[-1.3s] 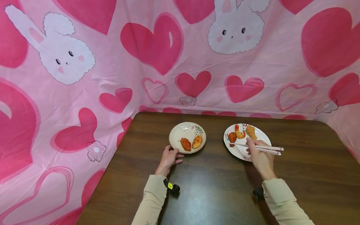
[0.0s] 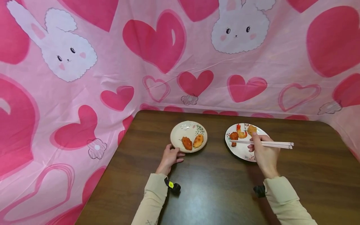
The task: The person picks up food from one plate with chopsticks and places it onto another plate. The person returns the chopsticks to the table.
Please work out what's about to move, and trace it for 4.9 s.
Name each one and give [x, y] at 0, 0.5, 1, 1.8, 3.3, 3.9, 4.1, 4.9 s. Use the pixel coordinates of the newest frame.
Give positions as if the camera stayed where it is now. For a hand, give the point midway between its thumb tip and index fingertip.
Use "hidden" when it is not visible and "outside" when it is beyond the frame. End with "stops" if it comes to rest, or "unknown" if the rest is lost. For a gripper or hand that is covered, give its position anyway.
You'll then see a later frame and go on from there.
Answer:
pair of pale pink chopsticks: [260, 143] [236, 141] [214, 139] [207, 138] [212, 145] [213, 145] [213, 146] [218, 145]
right hand: [254, 136] [230, 135] [211, 134] [204, 134] [212, 138] [213, 140] [213, 139] [218, 139]

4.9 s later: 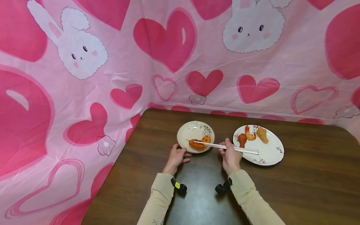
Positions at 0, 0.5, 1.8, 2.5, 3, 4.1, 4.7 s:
pair of pale pink chopsticks: [226, 147] [230, 147] [264, 148] [295, 157] [300, 159] [283, 153] [288, 154]
reddish-brown chicken wing: [197, 144] [200, 142] [230, 137] [257, 142] [255, 153] [258, 147] [257, 147]
right hand: [226, 140] [231, 139] [267, 141] [298, 148] [298, 147] [279, 143] [282, 144]

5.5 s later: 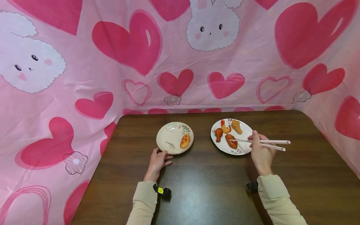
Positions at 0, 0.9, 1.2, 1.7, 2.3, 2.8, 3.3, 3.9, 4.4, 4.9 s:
pair of pale pink chopsticks: [259, 142] [226, 139] [213, 140] [209, 139] [204, 137] [199, 134] [191, 141] [190, 144] [188, 145] [196, 137]
golden grilled chicken wing: [185, 141] [185, 141] [185, 141] [184, 141] [183, 139] [181, 141] [178, 143] [175, 146] [174, 144] [179, 141]
right hand: [254, 134] [222, 131] [210, 132] [208, 132] [203, 130] [195, 128] [180, 140] [179, 144] [177, 146] [188, 134]

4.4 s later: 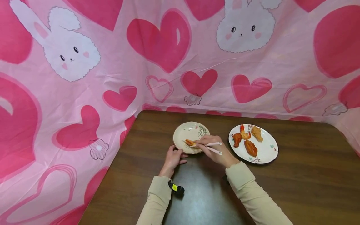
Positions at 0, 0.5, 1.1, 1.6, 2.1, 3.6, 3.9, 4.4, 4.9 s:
pair of pale pink chopsticks: [206, 146] [215, 139] [219, 140] [225, 143] [227, 145] [235, 142] [243, 142] [264, 140] [287, 143]
golden grilled chicken wing: [191, 144] [196, 141] [199, 140] [201, 140] [201, 140] [206, 134] [212, 133] [230, 128] [250, 128]
right hand: [195, 146] [206, 135] [212, 135] [222, 137] [223, 138] [233, 134] [241, 134] [261, 131] [284, 133]

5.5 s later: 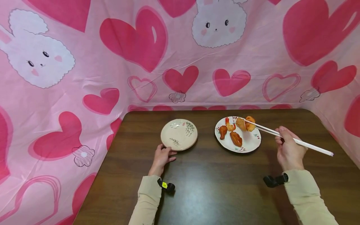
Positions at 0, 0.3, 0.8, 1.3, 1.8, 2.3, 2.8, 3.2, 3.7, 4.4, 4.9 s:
pair of pale pink chopsticks: [283, 136] [287, 142] [285, 148] [283, 149] [281, 148] [281, 148] [282, 147] [281, 146] [283, 147] [287, 148] [288, 147]
golden grilled chicken wing: [250, 123] [252, 129] [250, 135] [248, 139] stops
right hand: [282, 127] [284, 132] [281, 138] [278, 139] [275, 137] [275, 138] [277, 138] [275, 137] [277, 136] [280, 137] [280, 136]

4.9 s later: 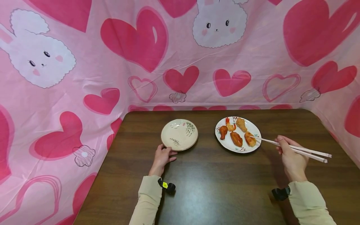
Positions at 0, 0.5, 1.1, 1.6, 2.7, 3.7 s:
pair of pale pink chopsticks: [289, 147] [279, 145] [231, 163] [219, 173] [214, 173] [212, 172]
right hand: [280, 136] [267, 133] [220, 159] [211, 173] [212, 177] [209, 175]

